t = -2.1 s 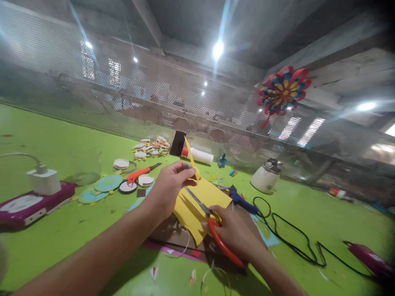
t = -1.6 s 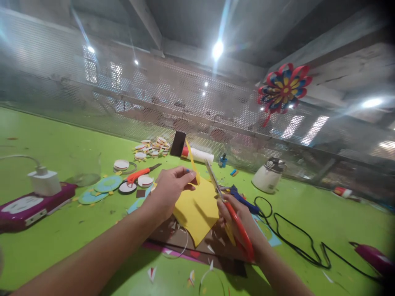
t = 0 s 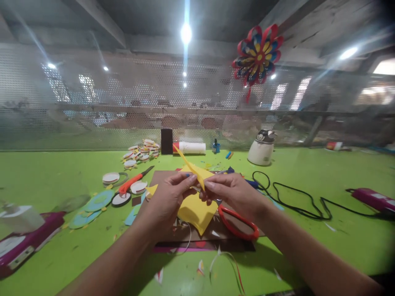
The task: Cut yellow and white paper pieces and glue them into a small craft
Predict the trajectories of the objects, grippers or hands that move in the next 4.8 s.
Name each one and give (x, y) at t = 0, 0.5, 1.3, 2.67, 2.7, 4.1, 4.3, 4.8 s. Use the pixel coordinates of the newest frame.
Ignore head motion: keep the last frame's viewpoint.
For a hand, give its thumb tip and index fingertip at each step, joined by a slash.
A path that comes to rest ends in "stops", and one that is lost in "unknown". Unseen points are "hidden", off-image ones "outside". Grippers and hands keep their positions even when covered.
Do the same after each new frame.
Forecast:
narrow folded yellow paper piece: (195, 170) (199, 172) (193, 183) (204, 194) (204, 193) (206, 202) (207, 207) (214, 201)
left hand: (199, 177)/(201, 184) (205, 182)/(206, 186) (203, 183)/(208, 185) (211, 192)/(204, 203) (211, 191)/(205, 202) (213, 194)/(210, 206) (214, 197)/(211, 208) (220, 210)/(216, 219)
right hand: (206, 187)/(203, 198) (207, 191)/(205, 197) (214, 181)/(214, 185) (222, 173)/(223, 180) (223, 173)/(223, 179) (223, 170)/(218, 186) (214, 181)/(215, 192) (219, 177)/(220, 184)

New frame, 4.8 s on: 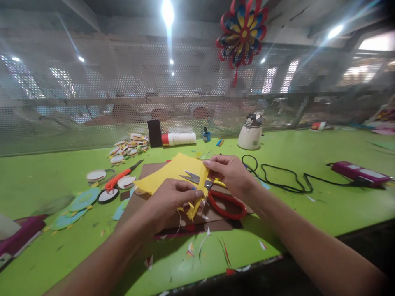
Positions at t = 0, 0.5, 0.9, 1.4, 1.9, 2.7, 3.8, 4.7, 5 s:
scissors with red and yellow handles: (215, 191) (215, 191) (215, 191) (215, 191) (215, 191) (218, 191) (241, 179) (243, 184) (243, 184)
narrow folded yellow paper piece: (200, 186) (206, 181) (207, 182) (202, 189) (195, 199) (188, 196) (196, 208) (176, 186) (168, 183)
left hand: (205, 194)/(202, 203) (207, 198)/(203, 208) (208, 204)/(205, 212) (191, 176)/(196, 185) (199, 186)/(194, 190) (192, 180)/(184, 168) (204, 200)/(203, 195) (181, 176)/(182, 173) (173, 172)/(172, 170)
right hand: (203, 162)/(206, 169) (211, 154)/(214, 161) (213, 154)/(217, 160) (207, 160)/(210, 165) (203, 159)/(202, 171) (234, 200)/(215, 185) (242, 183)/(242, 170) (220, 213)/(216, 210) (198, 203)/(197, 199)

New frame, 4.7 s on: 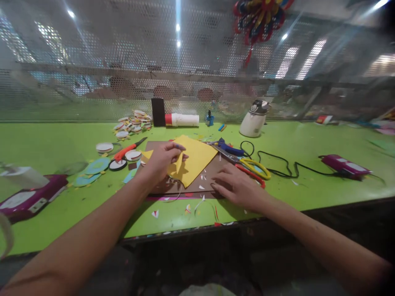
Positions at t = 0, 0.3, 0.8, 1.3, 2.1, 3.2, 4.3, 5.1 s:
narrow folded yellow paper piece: (179, 161) (172, 158) (172, 154) (158, 142) (154, 140) (162, 144) hidden hidden
large yellow paper sheet: (189, 158) (189, 158) (184, 151) (181, 143) (183, 149) stops
large brown sheet: (194, 180) (194, 180) (194, 180) (194, 180) (194, 180) (194, 180) (195, 170) (190, 168)
left hand: (184, 153)/(185, 151) (177, 149)/(176, 147) (174, 148)/(176, 145) (158, 135)/(159, 132) (154, 135)/(152, 132) (160, 136)/(162, 138) (177, 179)/(177, 181) (175, 168)/(170, 173)
right hand: (215, 185)/(212, 183) (197, 177)/(196, 174) (191, 180)/(190, 174) (201, 145)/(198, 146) (182, 170)/(179, 171) (212, 196)/(208, 191) (224, 180)/(224, 184) (223, 171)/(226, 179)

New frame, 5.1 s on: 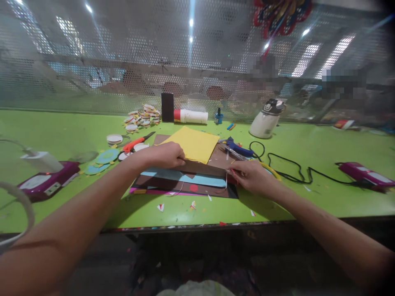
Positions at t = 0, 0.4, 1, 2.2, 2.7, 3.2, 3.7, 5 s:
narrow folded yellow paper piece: hidden hidden hidden (171, 163) (163, 154) (172, 160) (175, 166) (169, 174)
large brown sheet: (197, 164) (199, 162) (198, 166) (189, 162) stops
small brown and green paper piece: (167, 165) (167, 165) (167, 165) (167, 165) (182, 169) (189, 151) (187, 154) (187, 161)
pale green pointed paper scrap: (179, 170) (179, 170) (179, 170) (179, 170) (189, 169) (195, 153) (193, 157) hidden
left hand: (181, 163)/(176, 167) (182, 156)/(178, 163) (180, 179)/(176, 185) (182, 157)/(180, 161) (171, 141)/(170, 148) (180, 146)/(180, 157) (185, 153)/(181, 161) (190, 165)/(192, 172)
right hand: (230, 170)/(233, 178) (206, 184)/(202, 182) (228, 181)/(222, 179) (208, 153)/(208, 151) (192, 173)/(196, 177) (197, 161)/(202, 171) (196, 168)/(197, 173) (194, 176)/(194, 183)

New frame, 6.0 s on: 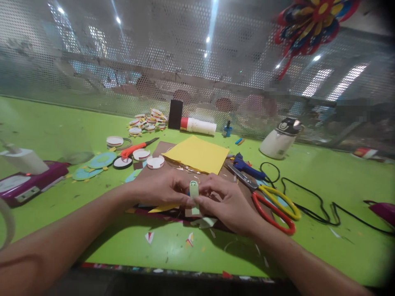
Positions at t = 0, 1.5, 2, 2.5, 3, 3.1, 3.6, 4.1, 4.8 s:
narrow folded yellow paper piece: (164, 208) (182, 184) (185, 175) (186, 175) (189, 171) (189, 174) (190, 163) (183, 151) (184, 162)
small brown and green paper piece: (194, 200) (209, 175) (205, 177) (202, 183) (200, 191) (199, 191) (201, 178) (200, 165) (194, 181)
left hand: (194, 205)/(188, 209) (192, 176)/(193, 171) (192, 173)/(185, 170) (193, 178)/(194, 171) (189, 192)/(185, 193) (196, 183)/(194, 187) (200, 178)/(196, 180) (202, 166)/(193, 170) (197, 173)/(188, 178)
right hand: (197, 197)/(197, 199) (212, 177)/(215, 180) (207, 181)/(212, 183) (204, 185)/(205, 185) (204, 194)/(205, 194) (206, 194)/(207, 196) (217, 168)/(215, 176) (245, 171)/(245, 165) (245, 167)/(246, 162)

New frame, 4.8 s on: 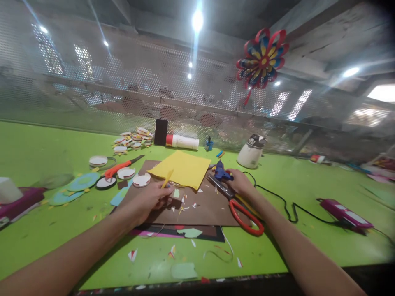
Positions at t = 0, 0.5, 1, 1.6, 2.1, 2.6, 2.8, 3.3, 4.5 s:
narrow folded yellow paper piece: (167, 178) (171, 185) (171, 184) (157, 171) (160, 171) (163, 172) (163, 173) (162, 174) (159, 171)
small brown and green paper piece: (176, 195) (177, 200) (177, 199) (171, 181) (174, 182) (176, 186) (175, 186) (175, 187) (173, 183)
blue hot glue gun: (222, 173) (230, 168) (230, 160) (215, 172) (212, 183) (211, 187) stops
left hand: (179, 188)/(171, 193) (181, 192)/(179, 193) (182, 192)/(177, 192) (170, 179)/(166, 184) (171, 180)/(169, 187) (174, 183)/(173, 186) (174, 183)/(172, 186) (176, 183)/(170, 189) (172, 180)/(167, 185)
right hand: (224, 178)/(225, 173) (231, 173)/(233, 168) (232, 169)/(233, 159) (212, 181)/(206, 185) (208, 197)/(210, 208) (207, 200)/(208, 207) (208, 202)/(211, 212) (208, 201)/(210, 211) (211, 200)/(211, 208)

